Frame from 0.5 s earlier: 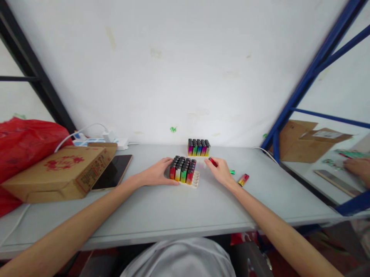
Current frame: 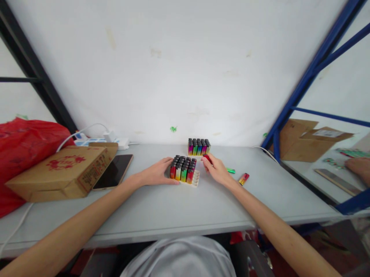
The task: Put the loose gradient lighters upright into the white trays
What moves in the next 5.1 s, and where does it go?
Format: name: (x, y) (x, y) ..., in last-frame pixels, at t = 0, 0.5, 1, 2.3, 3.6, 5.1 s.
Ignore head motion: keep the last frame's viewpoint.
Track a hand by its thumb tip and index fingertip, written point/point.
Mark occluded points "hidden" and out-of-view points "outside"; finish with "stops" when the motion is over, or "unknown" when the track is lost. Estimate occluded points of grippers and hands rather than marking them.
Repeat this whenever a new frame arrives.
red-yellow gradient lighter: (208, 159) (201, 166) (198, 167) (198, 167) (198, 167) hidden
green-yellow gradient lighter: (230, 171) (230, 171) hidden (214, 162) (213, 161) (200, 169)
right hand: (203, 158)/(206, 166) (200, 162)/(204, 169) (206, 164)/(205, 167) (209, 159)/(215, 165) (205, 159)/(210, 166) (198, 166)/(205, 173)

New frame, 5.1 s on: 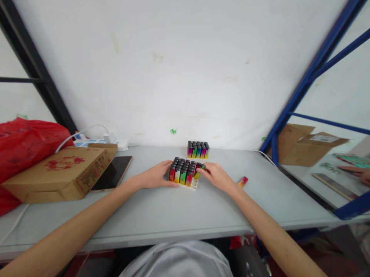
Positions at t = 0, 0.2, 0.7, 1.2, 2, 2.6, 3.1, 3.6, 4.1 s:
red-yellow gradient lighter: (243, 182) (243, 182) (243, 182) (242, 181) (212, 163) (209, 160) (203, 175) (197, 176) (197, 177)
right hand: (197, 168)/(205, 176) (195, 170)/(203, 178) (202, 168)/(207, 177) (237, 176)/(239, 172) (204, 159)/(211, 170) (206, 158)/(206, 165) (199, 170)/(204, 177) (197, 174)/(200, 178) (194, 175)/(199, 178)

